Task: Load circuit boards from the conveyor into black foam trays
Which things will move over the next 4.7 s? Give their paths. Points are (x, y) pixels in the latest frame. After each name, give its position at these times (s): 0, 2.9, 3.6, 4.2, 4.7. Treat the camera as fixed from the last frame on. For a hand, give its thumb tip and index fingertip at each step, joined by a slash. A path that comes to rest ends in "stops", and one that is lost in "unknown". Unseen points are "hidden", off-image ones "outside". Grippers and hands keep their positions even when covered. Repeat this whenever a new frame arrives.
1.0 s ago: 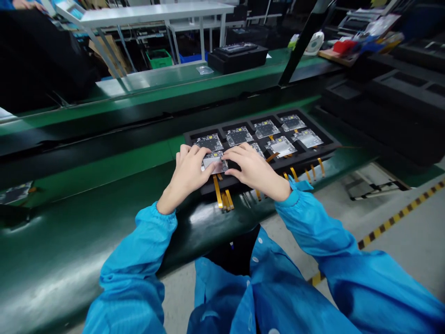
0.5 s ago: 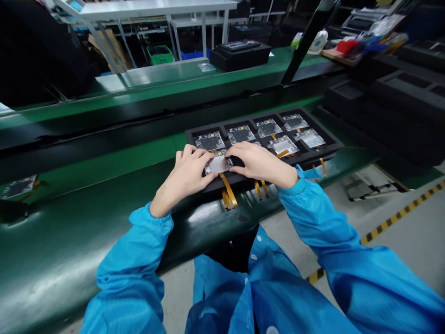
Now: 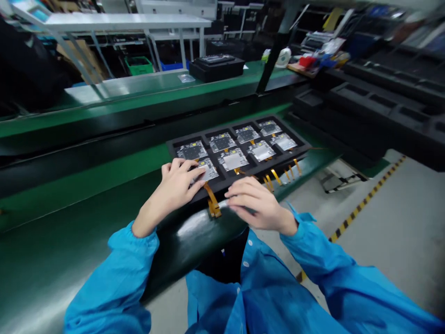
black foam tray: (375, 109) (337, 93) (236, 129) (238, 145) (244, 147)
right hand: (235, 197)/(229, 200) (345, 133)/(361, 134) (272, 140)/(270, 132) (284, 155)/(279, 152) (287, 158)/(282, 155)

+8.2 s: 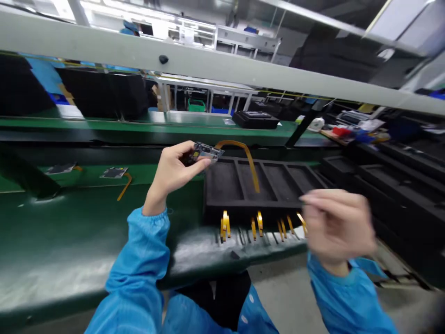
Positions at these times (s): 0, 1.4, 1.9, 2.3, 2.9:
circuit board with orange ribbon cable: (207, 152) (238, 187) (244, 179) (238, 176) (341, 147)
left hand: (210, 158)/(201, 159) (242, 190)/(246, 194) (257, 188)/(246, 191) (253, 179)/(242, 183) (239, 172)/(241, 161)
right hand: (299, 198)/(307, 200) (251, 187)/(249, 193) (251, 182)/(263, 188) (248, 186)/(258, 183) (332, 157)/(341, 167)

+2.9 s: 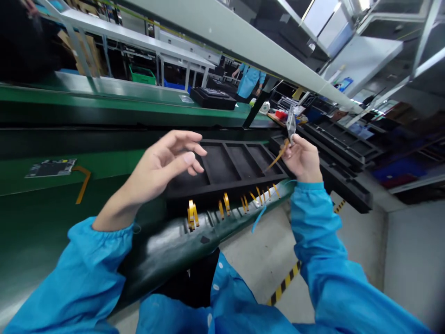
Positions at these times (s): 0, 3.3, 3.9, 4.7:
circuit board with orange ribbon cable: (291, 123) (257, 153) hidden hidden
circuit board with orange ribbon cable: (51, 168) (105, 156) (171, 133) (246, 162)
left hand: (200, 156)/(202, 141) (113, 152)/(93, 148) (167, 137)/(142, 130) (215, 188)/(215, 175)
right hand: (282, 134)/(288, 142) (257, 159)/(262, 153) (200, 154)/(201, 142) (256, 163)/(263, 170)

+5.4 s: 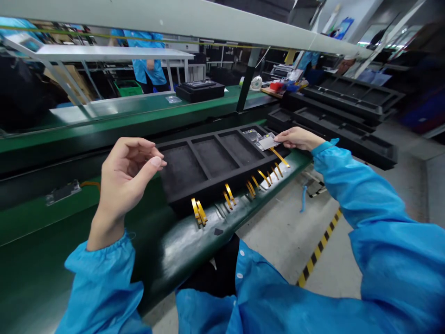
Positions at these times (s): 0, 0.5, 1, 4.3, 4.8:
circuit board with orange ribbon cable: (63, 193) (63, 193) (63, 193) hidden (120, 166)
right hand: (267, 142)/(275, 142) (267, 143)/(277, 141) (268, 153)/(268, 147) (271, 147)/(264, 146) (270, 146)/(265, 147)

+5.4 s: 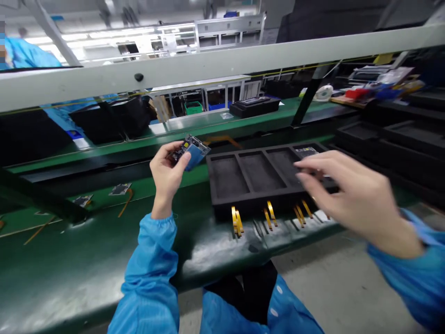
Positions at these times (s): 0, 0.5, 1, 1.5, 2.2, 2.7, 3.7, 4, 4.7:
circuit board with orange ribbon cable: (191, 152) (228, 184) (283, 176) (285, 152) (285, 155) (284, 155) (285, 155) (284, 156) (283, 160)
left hand: (189, 153)/(183, 144) (228, 188)/(231, 181) (234, 210)/(233, 182) (205, 174)/(201, 159) (201, 172)/(198, 158) (205, 177)/(201, 159) (211, 178)/(206, 163) (212, 182)/(207, 163) (174, 164)/(173, 160)
right hand: (304, 170)/(298, 167) (250, 180)/(241, 177) (283, 174)/(298, 173) (288, 153)/(300, 148) (290, 158)/(297, 152) (295, 164)/(294, 150) (293, 159)/(296, 150) unknown

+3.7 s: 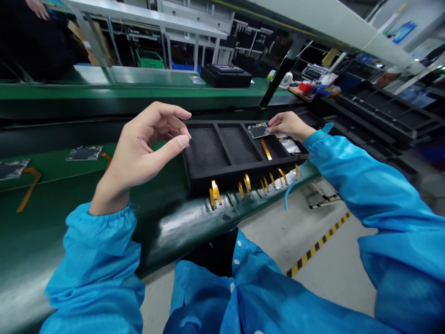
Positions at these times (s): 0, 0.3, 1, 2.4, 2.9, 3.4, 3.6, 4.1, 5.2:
circuit board with orange ribbon cable: (85, 153) (85, 153) (85, 153) (108, 144) hidden (268, 183) (265, 185) (253, 173) (253, 178)
left hand: (201, 141)/(190, 121) (201, 146)/(192, 122) (131, 126)/(129, 120) (115, 144)/(104, 134) (190, 129)/(161, 96) (238, 189)/(258, 184) (241, 192)/(260, 188) (241, 180)/(239, 174) (243, 187)/(240, 185)

